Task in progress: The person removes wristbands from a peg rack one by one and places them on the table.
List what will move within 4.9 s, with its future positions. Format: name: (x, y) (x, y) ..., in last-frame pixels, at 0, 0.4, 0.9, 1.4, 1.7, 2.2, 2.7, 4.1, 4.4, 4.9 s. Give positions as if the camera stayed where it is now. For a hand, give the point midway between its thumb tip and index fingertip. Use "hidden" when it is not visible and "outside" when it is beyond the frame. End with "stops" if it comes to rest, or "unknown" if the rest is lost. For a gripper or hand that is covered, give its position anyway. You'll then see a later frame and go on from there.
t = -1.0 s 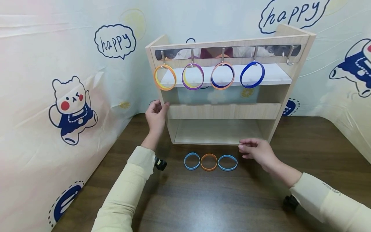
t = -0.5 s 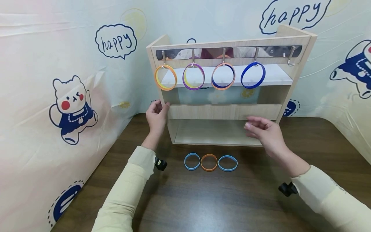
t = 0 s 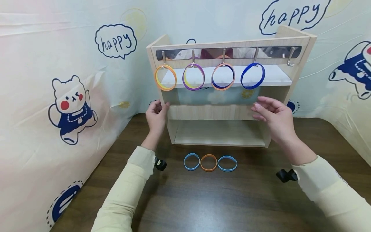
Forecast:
dark blue wristband: (253, 76) (253, 76) (253, 76) (252, 76) (251, 77) (252, 77) (255, 75) (259, 94) (255, 106) (252, 124)
right hand: (251, 102) (256, 89) (258, 81) (256, 82) (255, 83) (255, 81) (259, 79) (264, 96) (261, 106) (257, 122)

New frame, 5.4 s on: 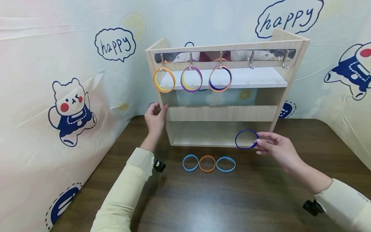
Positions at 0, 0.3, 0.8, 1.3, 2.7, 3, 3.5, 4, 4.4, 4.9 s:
dark blue wristband: (247, 139) (247, 147) (248, 157) (247, 162) (246, 166) stops
right hand: (251, 138) (251, 146) (253, 156) (252, 161) (250, 167) (250, 167) (251, 166) (251, 154) (245, 143) (239, 122)

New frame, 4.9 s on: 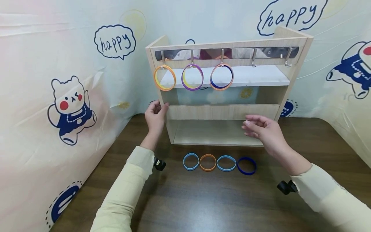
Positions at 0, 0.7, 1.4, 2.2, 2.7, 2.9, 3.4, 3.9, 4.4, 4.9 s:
orange wristband: (222, 77) (222, 77) (222, 77) (221, 77) (222, 77) (222, 77) (224, 77) (225, 74) (230, 77) (240, 92)
right hand: (240, 121) (233, 99) (226, 87) (223, 84) (224, 84) (224, 83) (226, 80) (228, 76) (235, 77) (246, 90)

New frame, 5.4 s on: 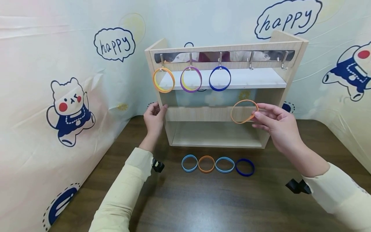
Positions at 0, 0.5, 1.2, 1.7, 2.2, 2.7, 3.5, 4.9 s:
orange wristband: (245, 111) (249, 128) (255, 147) (262, 154) (267, 163) (266, 167) stops
right hand: (250, 109) (253, 126) (258, 146) (266, 154) (269, 162) (269, 167) (268, 167) (263, 150)

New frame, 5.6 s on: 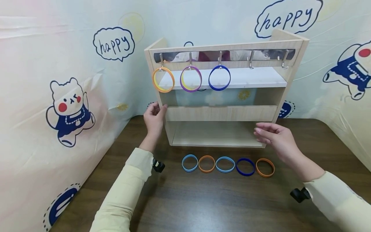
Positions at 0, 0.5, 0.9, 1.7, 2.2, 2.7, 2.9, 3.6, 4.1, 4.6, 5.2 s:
dark blue wristband: (220, 78) (220, 78) (220, 78) (220, 78) (218, 78) (218, 78) (218, 78) (223, 73) (226, 74) (221, 98) (211, 125)
right hand: (251, 128) (239, 112) (234, 101) (225, 86) (222, 85) (221, 84) (220, 84) (226, 76) (230, 77) (226, 99) (216, 123)

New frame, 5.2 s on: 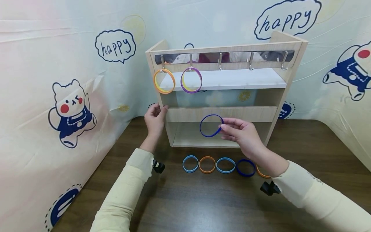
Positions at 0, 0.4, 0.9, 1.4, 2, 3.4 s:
dark blue wristband: (212, 126) (205, 141) (197, 159) (192, 176) (187, 183) (187, 185)
right hand: (216, 123) (209, 137) (201, 155) (195, 170) (190, 178) (189, 180)

